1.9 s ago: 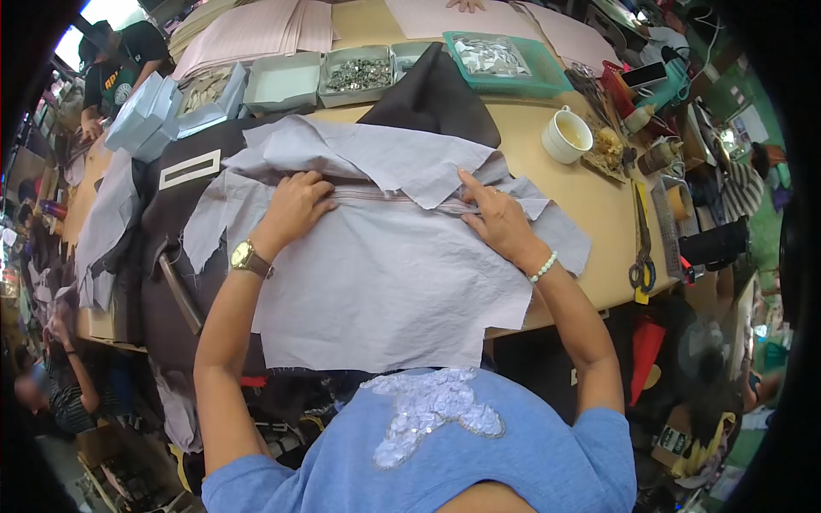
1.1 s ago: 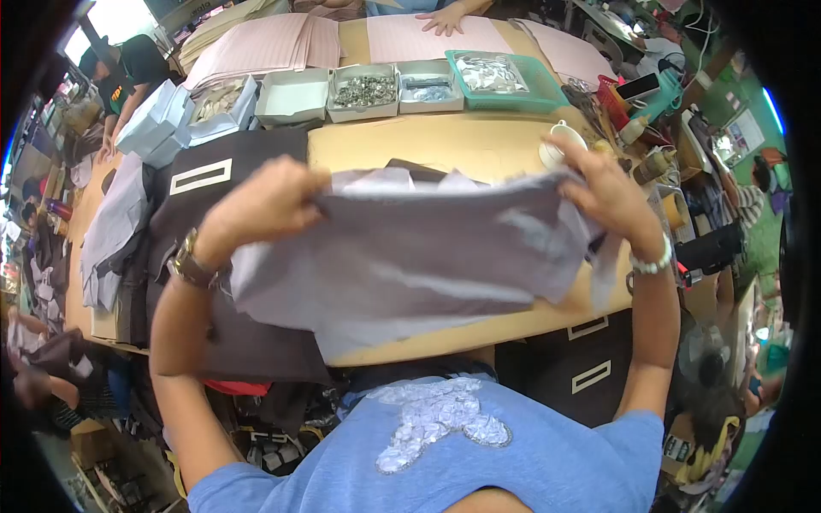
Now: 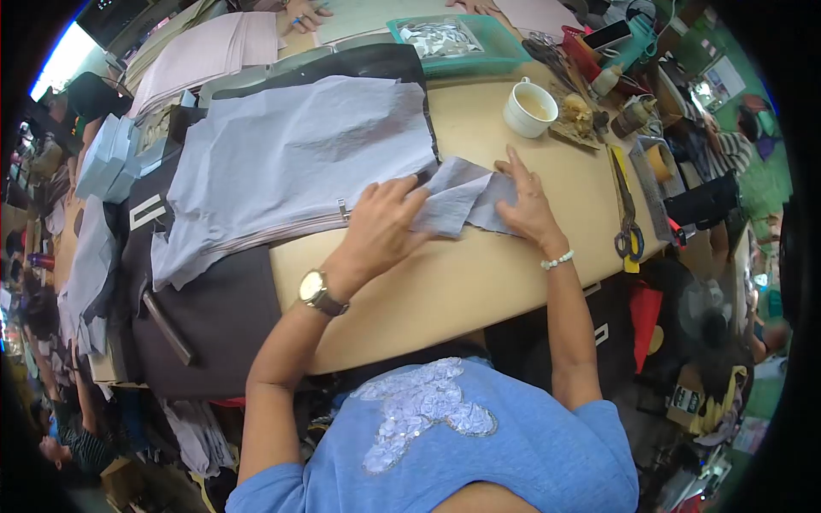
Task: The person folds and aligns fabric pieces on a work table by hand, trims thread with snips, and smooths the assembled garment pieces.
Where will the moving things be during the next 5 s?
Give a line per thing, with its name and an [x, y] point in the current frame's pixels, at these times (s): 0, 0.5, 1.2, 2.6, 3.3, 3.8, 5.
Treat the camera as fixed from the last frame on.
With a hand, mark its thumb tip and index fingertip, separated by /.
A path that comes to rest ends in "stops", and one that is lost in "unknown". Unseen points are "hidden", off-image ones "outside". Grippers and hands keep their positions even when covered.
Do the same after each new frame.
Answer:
dark brown fabric piece with pale lining and zipper: [314, 160] [328, 159] [351, 165] [381, 147] [367, 161] [395, 179] [367, 209]
left hand: [426, 231]/[424, 189] [412, 208]/[386, 137] [425, 163]/[404, 135] outside [351, 91]/[317, 52] [303, 156]/[282, 139] [253, 177]/[252, 169]
right hand: [499, 192]/[510, 148] [533, 96]/[509, 41] [470, 312]/[536, 252] unknown

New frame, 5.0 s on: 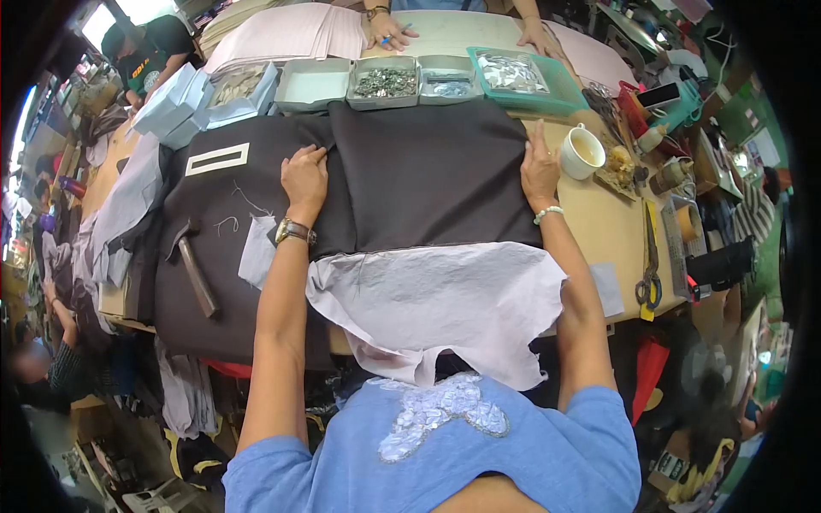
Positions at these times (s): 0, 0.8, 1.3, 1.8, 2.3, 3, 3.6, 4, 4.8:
dark brown fabric piece with pale lining and zipper: [423, 212] [440, 289] [423, 267] [426, 245] [463, 245] [510, 198] [507, 256] [466, 217] [391, 134]
left hand: [324, 157]/[323, 149] [342, 222]/[331, 205] [393, 149]/[387, 145] [429, 266]/[427, 260] [438, 292]/[430, 274] [359, 192]/[378, 168] [340, 242]/[362, 211] [282, 137]/[297, 127] [230, 245]/[230, 233]
right hand: [527, 145]/[538, 119] [599, 244]/[615, 199] [485, 307]/[497, 265] [482, 262]/[481, 217] [500, 283]/[486, 244] [619, 246]/[614, 178] [665, 202]/[671, 144] [638, 205]/[627, 154] [512, 243]/[518, 208]

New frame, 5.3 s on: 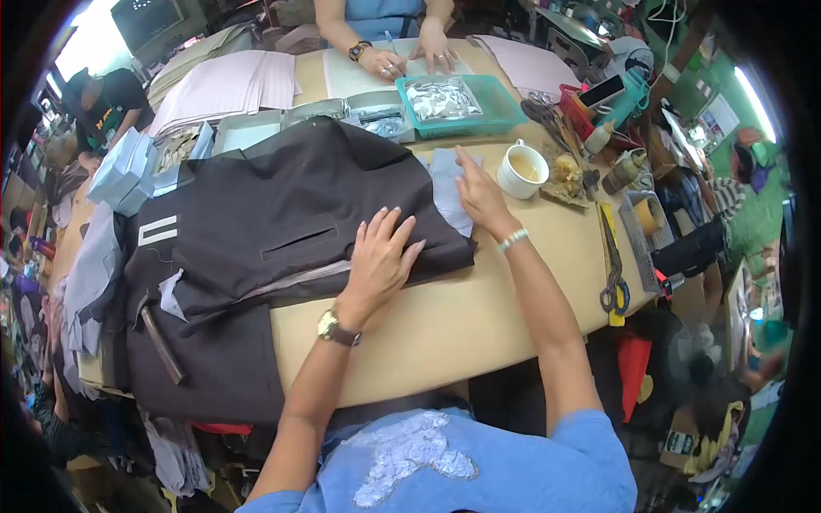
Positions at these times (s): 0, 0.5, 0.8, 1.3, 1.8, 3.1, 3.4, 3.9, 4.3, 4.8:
dark brown fabric piece with pale lining and zipper: [314, 212] [306, 222] [303, 216] [308, 231] [336, 198] [323, 220] [322, 213] [321, 216] stops
left hand: [418, 248]/[409, 219] [403, 236]/[385, 205] [388, 224]/[353, 193] [432, 244]/[428, 213] [409, 192]/[430, 161] [412, 221]/[420, 211] [413, 211]/[420, 208] [413, 219]/[418, 202] [415, 225]/[421, 207] [414, 227]/[423, 209]
right hand: [457, 178]/[462, 151] [474, 173]/[478, 137] [533, 228]/[552, 190] [507, 187]/[521, 118] [505, 310]/[508, 270] [512, 260]/[526, 223] [507, 180]/[532, 166] [554, 191]/[544, 182] [459, 260]/[432, 253] [442, 259]/[417, 250]

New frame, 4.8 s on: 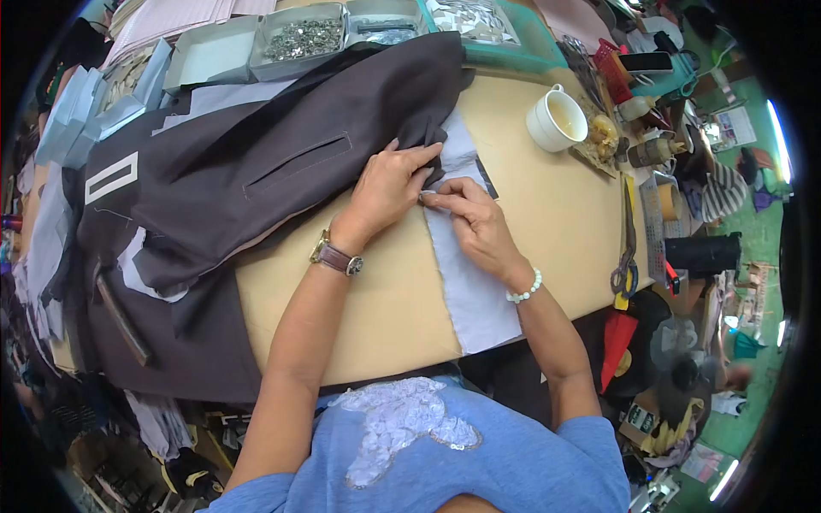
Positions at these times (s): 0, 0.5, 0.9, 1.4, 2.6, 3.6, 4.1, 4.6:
right hand: [458, 215]/[429, 200] [455, 217]/[428, 198] [452, 222]/[428, 198] [451, 220]/[426, 200] [467, 325]/[454, 305] [543, 125]/[562, 118] [581, 174]/[562, 156] [467, 226]/[432, 218]

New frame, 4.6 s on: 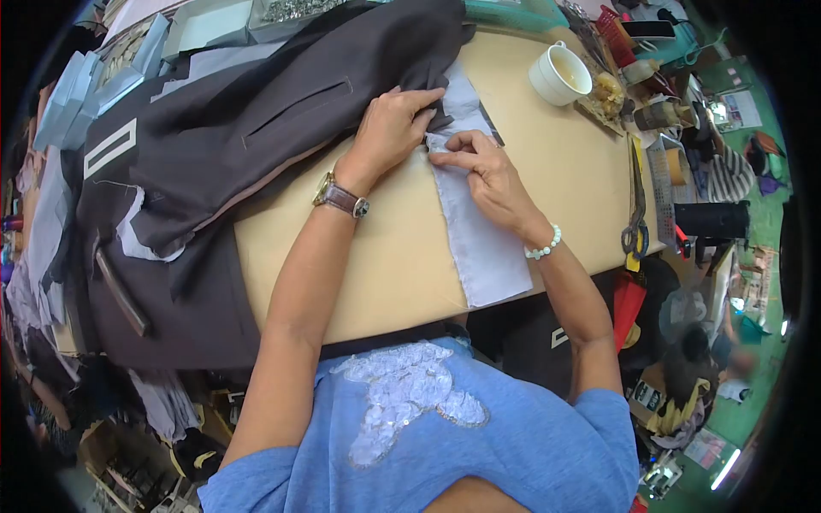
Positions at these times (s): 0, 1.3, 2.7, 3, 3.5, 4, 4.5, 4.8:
dark brown fabric piece with pale lining and zipper: [295, 109] [311, 115] [308, 123] [298, 103] [304, 111] [309, 112] [340, 97] [331, 87]
left hand: [431, 112]/[441, 92] [430, 114]/[441, 91] [193, 259]/[188, 215] [184, 265]/[171, 246] [392, 327]/[398, 304] [323, 322]/[315, 329] [240, 171]/[270, 152] [246, 117]/[259, 117]
right hand: [474, 171]/[437, 162] [491, 310]/[480, 297] [362, 196]/[338, 133] [332, 133]/[324, 80] [345, 141]/[369, 68] [361, 281]/[375, 201] [394, 268]/[409, 199] [390, 271]/[405, 212]

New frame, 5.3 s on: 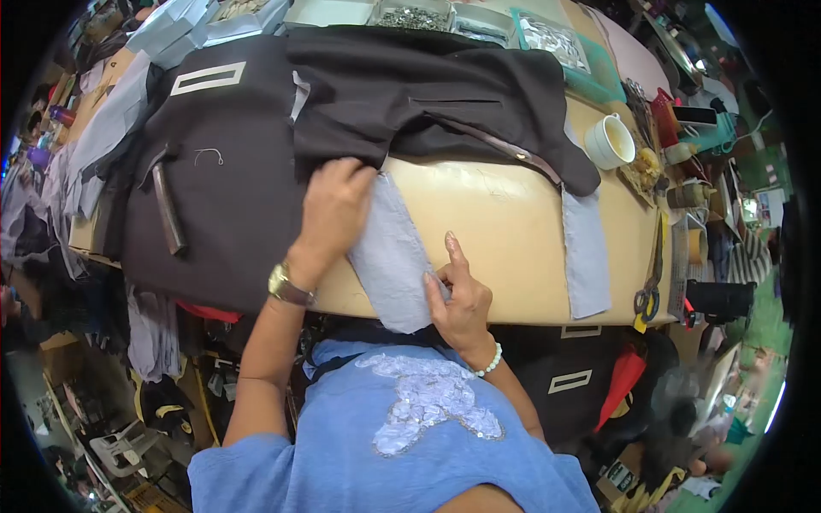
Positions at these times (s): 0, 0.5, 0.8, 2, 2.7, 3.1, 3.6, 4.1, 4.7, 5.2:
dark brown fabric piece with pale lining and zipper: [430, 103] [452, 101] [458, 93] [415, 90] [415, 90] [414, 90] [409, 92] [403, 96] [406, 104] [413, 101]
left hand: [367, 189]/[371, 171] [380, 187]/[362, 146] [379, 191]/[361, 140] [359, 213]/[361, 132] stops
right hand: [427, 278]/[451, 232] [614, 169]/[639, 155] [600, 149]/[621, 147] [408, 168]/[379, 154] [406, 171]/[380, 161] [407, 170]/[382, 158] [399, 180]/[377, 172] [400, 258]/[379, 248] [402, 277]/[376, 258] [399, 307]/[382, 285]

